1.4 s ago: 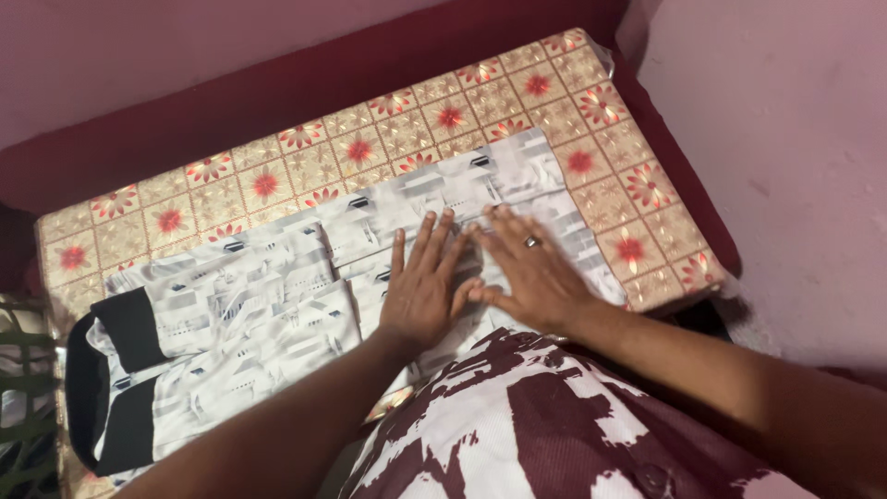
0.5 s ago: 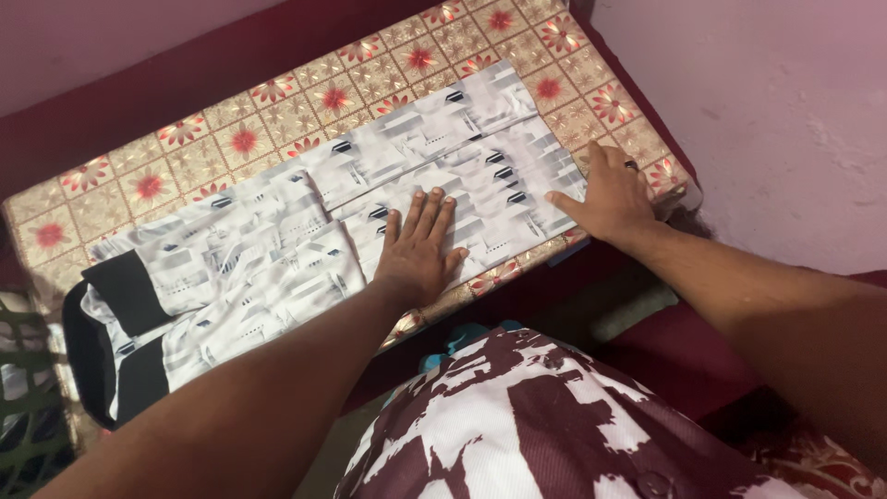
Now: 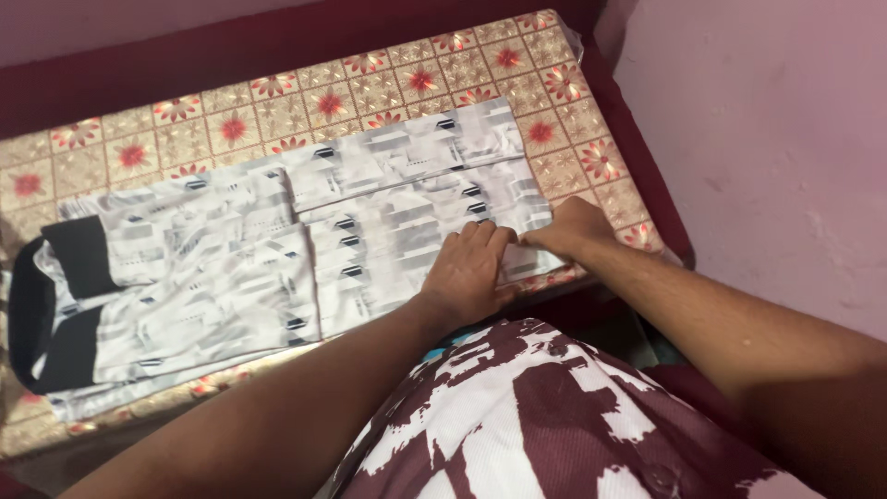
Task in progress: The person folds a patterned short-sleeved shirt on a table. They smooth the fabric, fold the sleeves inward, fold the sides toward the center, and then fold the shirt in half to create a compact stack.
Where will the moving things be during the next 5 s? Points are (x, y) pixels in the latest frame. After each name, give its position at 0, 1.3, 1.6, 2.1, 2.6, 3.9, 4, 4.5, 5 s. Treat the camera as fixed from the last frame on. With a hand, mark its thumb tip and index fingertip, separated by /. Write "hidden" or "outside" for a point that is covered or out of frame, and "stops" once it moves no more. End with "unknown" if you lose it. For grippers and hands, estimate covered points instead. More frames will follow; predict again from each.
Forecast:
white patterned shirt with black collar: (298, 249) (297, 252) (296, 253) (296, 257) (295, 254) (278, 252) (275, 254) (258, 264) (255, 270)
left hand: (513, 295)/(511, 240) (544, 251)/(524, 226) (545, 253)/(525, 231) (546, 260)/(526, 244) (548, 263)/(522, 252) (436, 290)/(439, 296) (429, 296)/(431, 305) (415, 307)/(402, 331) (415, 229)/(408, 214)
right hand: (526, 244)/(556, 244) (515, 171)/(509, 181) (518, 164)/(521, 180) (513, 167)/(524, 172) (511, 156)/(523, 158) (426, 139)/(429, 92) (417, 147)/(417, 104) (440, 169)/(438, 154) (419, 231)/(420, 207)

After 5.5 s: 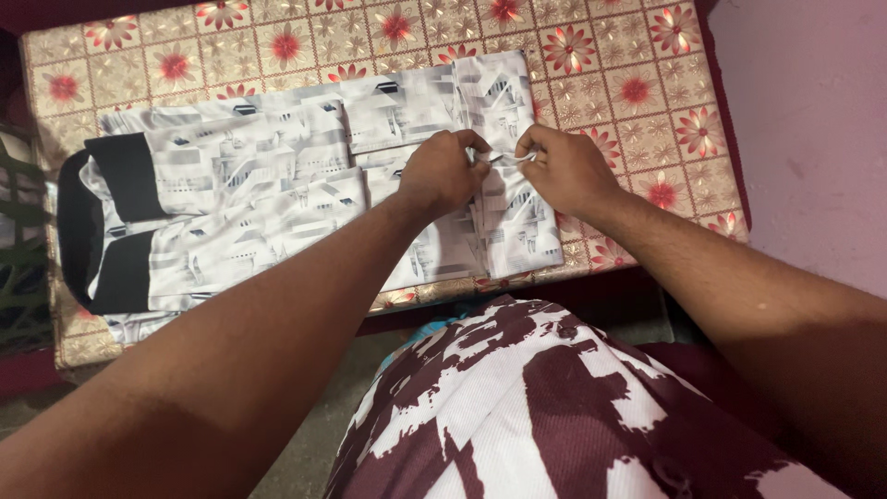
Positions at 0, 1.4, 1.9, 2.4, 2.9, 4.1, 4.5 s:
white patterned shirt with black collar: (313, 191) (331, 168) (325, 167) (330, 170) (332, 160) (408, 199) (407, 195)
left hand: (487, 168)/(484, 154) (504, 128)/(476, 147) (492, 126)/(478, 148) (479, 132)/(456, 148) (532, 148)/(549, 101) (536, 81)/(506, 66) (538, 71)/(500, 61)
right hand: (520, 165)/(521, 152) (504, 244)/(530, 200) (505, 218)/(525, 210) (490, 229)/(507, 223) (489, 212)/(541, 147) (489, 215)/(533, 143) (488, 215)/(532, 146)

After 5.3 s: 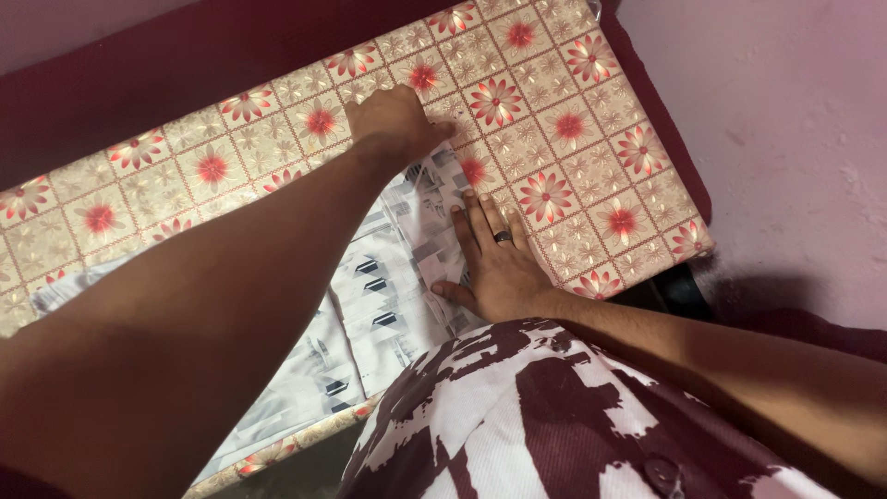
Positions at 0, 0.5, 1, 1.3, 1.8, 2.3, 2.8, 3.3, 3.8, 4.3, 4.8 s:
white patterned shirt with black collar: (346, 291) (347, 287) (341, 290) (341, 290) (317, 294) (295, 290) (235, 313) (224, 321) (207, 322) (219, 324) (214, 336)
left hand: (456, 132)/(413, 132) (446, 142)/(426, 132) (450, 169)/(429, 115) (450, 167)/(418, 103) (422, 171)/(450, 164) (405, 176)/(419, 161) (281, 163)/(292, 167) (210, 250)/(220, 215) (253, 320)/(218, 314) (276, 325)/(259, 325) (288, 351)/(250, 351)
right hand: (435, 285)/(460, 207) (435, 283)/(459, 206) (437, 286)/(464, 201) (449, 301)/(500, 217) (466, 271)/(501, 247) (463, 279)/(478, 273) (329, 339)/(338, 320) (279, 398)/(281, 379) (291, 384)/(305, 366) (331, 387)/(331, 301) (330, 401)/(338, 304)

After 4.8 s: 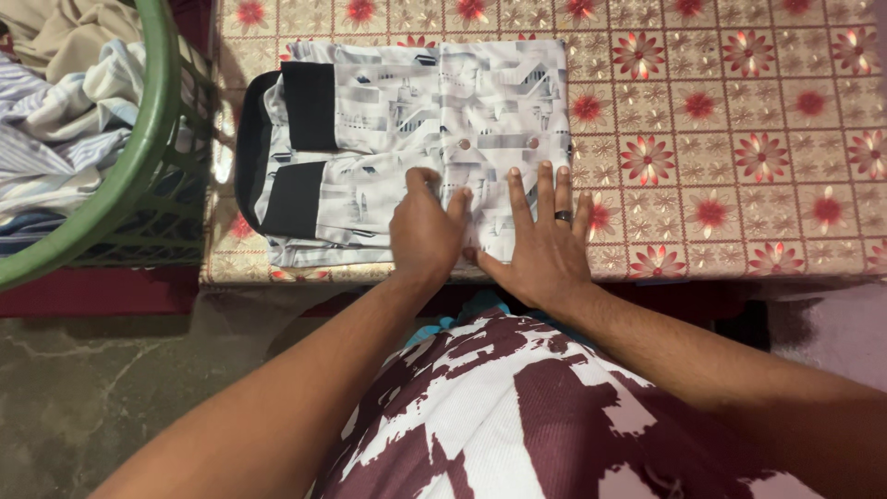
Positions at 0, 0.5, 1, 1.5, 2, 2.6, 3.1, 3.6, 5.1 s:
white patterned shirt with black collar: (409, 152) (414, 159) (410, 171) (410, 170) (408, 159) (404, 162) (401, 160) stops
left hand: (466, 190)/(430, 180) (483, 244)/(481, 227) (587, 246)/(537, 213) (560, 245)/(533, 215) (549, 267)/(535, 221) (554, 273)/(541, 222) (555, 224)/(536, 214) (547, 227)/(524, 199) (458, 226)/(462, 235)
right hand: (471, 255)/(518, 173) (500, 222)/(521, 174) (546, 132)/(559, 156) (526, 110)/(541, 131) (526, 90)/(536, 97) (526, 92)/(537, 97) (526, 95)/(538, 105) (520, 184)/(525, 192) (492, 3)/(496, 21)

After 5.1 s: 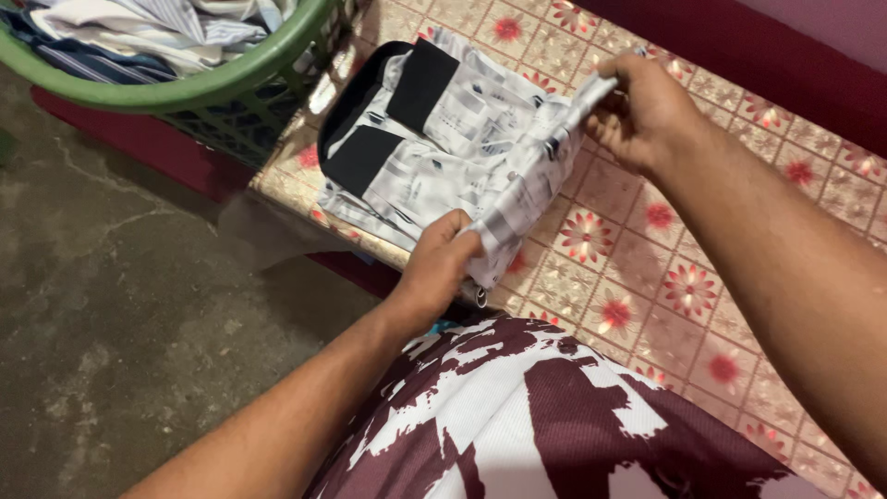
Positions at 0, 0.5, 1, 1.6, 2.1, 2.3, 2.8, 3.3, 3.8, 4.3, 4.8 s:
white patterned shirt with black collar: (457, 155) (437, 157) (441, 149) (454, 138) (526, 166) (559, 176) (689, 100) (664, 138) (634, 167) (633, 169) (636, 176)
left hand: (480, 239)/(479, 248) (372, 204)/(390, 206) (368, 189)/(333, 188) (388, 174)/(371, 176) (454, 117)/(447, 126) (498, 107)/(489, 117) (609, 34)/(616, 27) (546, 137)/(570, 124) (554, 169)/(561, 131) (605, 175)/(619, 154) (630, 196)/(619, 183)
right hand: (607, 70)/(602, 87) (463, 17)/(463, 41) (468, 35)/(486, 14) (486, 68)/(510, 75) (613, 151)/(610, 161) (655, 191)/(658, 203) (816, 151)/(806, 145) (730, 241)/(731, 220) (710, 250)/(714, 249) (641, 200)/(661, 175) (644, 197)/(633, 208)

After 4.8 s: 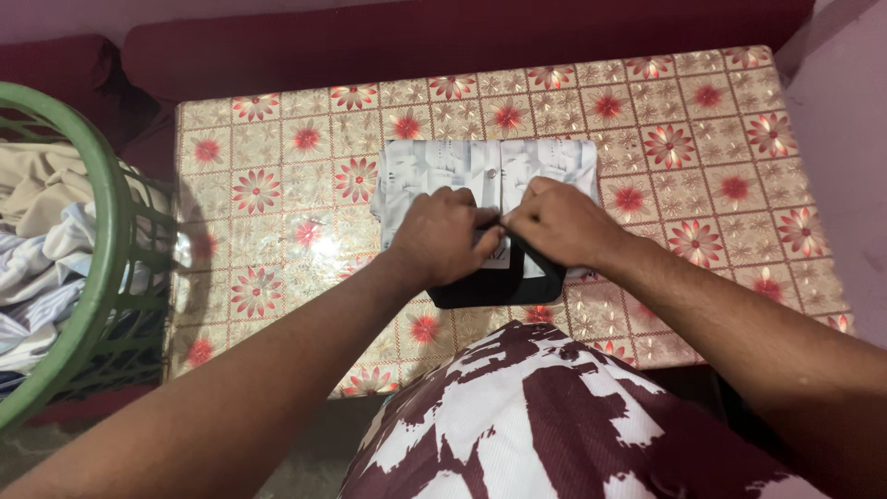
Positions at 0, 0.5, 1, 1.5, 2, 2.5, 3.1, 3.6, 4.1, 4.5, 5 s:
white patterned shirt with black collar: (491, 215) (489, 217) (488, 216) (487, 219) (487, 220) (484, 220) (483, 226) (483, 226) (482, 226) (453, 225) (438, 226)
left hand: (498, 231)/(487, 218) (376, 148)/(356, 169) (390, 137)/(377, 157) (377, 148)/(367, 158) (392, 200)/(378, 211) (391, 212)/(368, 219) (451, 194)/(442, 154) (428, 213)/(378, 183) (417, 228)/(383, 241) (398, 169)/(375, 152) (373, 240)/(323, 253)
right hand: (512, 220)/(513, 229) (581, 141)/(589, 153) (581, 144)/(593, 160) (580, 137)/(584, 145) (573, 176)/(592, 195) (576, 192)/(591, 203) (509, 197)/(530, 146) (525, 199)/(571, 151) (546, 202)/(565, 210) (507, 267)/(513, 283) (498, 225)/(526, 247)

